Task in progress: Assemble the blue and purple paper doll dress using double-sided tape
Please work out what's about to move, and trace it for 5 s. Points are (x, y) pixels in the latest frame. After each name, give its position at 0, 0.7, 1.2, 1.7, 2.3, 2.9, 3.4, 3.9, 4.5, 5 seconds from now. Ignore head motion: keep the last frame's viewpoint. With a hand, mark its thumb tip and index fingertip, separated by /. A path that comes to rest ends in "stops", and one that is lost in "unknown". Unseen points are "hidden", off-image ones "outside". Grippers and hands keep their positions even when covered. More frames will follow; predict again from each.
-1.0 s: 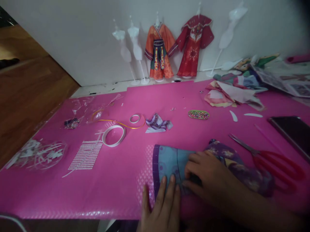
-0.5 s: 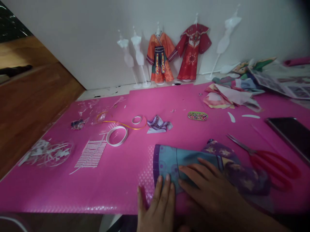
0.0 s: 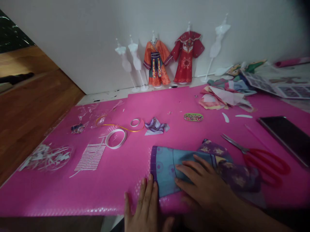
blue and purple doll dress: (194, 168) (191, 166) (191, 165) (189, 166) (189, 163) (191, 163) (184, 153) (182, 155) (180, 154) (182, 155)
left hand: (162, 208)/(157, 183) (178, 203)/(173, 180) (173, 199)/(171, 178) (173, 183)/(174, 165) (177, 182)/(177, 163) (198, 145)/(195, 133) (193, 134)/(189, 139) (187, 137)/(181, 143) (183, 140)/(183, 135) (173, 125)/(176, 123)
right hand: (179, 195)/(176, 184) (177, 188)/(175, 183) (252, 184)/(238, 177) (233, 166)/(236, 171) (226, 161)/(228, 165) (211, 138)/(211, 142) (201, 123)/(201, 129) (207, 128)/(210, 135) (203, 128)/(204, 132) (200, 133)/(202, 135)

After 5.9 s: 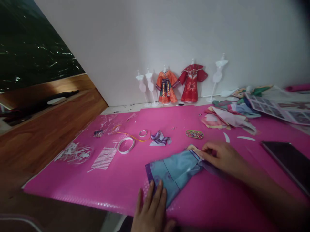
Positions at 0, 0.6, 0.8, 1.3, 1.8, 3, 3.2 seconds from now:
left hand: (170, 217)/(166, 190) (172, 207)/(170, 186) (165, 188)/(166, 178) (188, 159)/(186, 156) (184, 151)/(180, 155) (185, 156)/(186, 157) (185, 154)/(185, 155)
right hand: (197, 150)/(203, 157) (196, 154)/(203, 162) (198, 154)/(200, 157) (206, 173)/(199, 169) (204, 157)/(203, 161) (207, 162)/(196, 161) (201, 163)/(198, 166)

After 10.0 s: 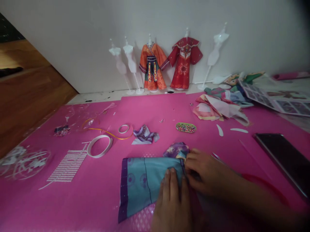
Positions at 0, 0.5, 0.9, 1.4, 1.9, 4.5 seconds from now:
left hand: (194, 213)/(184, 175) (192, 213)/(183, 175) (193, 216)/(181, 177) (169, 208)/(173, 185) (165, 230)/(153, 196) (129, 220)/(130, 203)
right hand: (189, 173)/(191, 179) (189, 173)/(191, 178) (185, 173)/(189, 176) (185, 172)/(189, 177) (186, 173)/(190, 178) (185, 172)/(186, 175)

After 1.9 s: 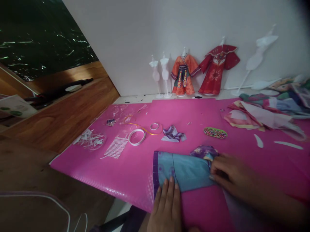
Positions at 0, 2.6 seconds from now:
left hand: (188, 217)/(180, 184) (157, 196)/(159, 184)

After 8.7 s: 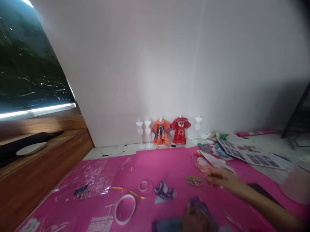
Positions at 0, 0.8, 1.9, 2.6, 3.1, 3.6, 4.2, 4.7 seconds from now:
right hand: (205, 180)/(207, 180) outside outside outside outside outside stops

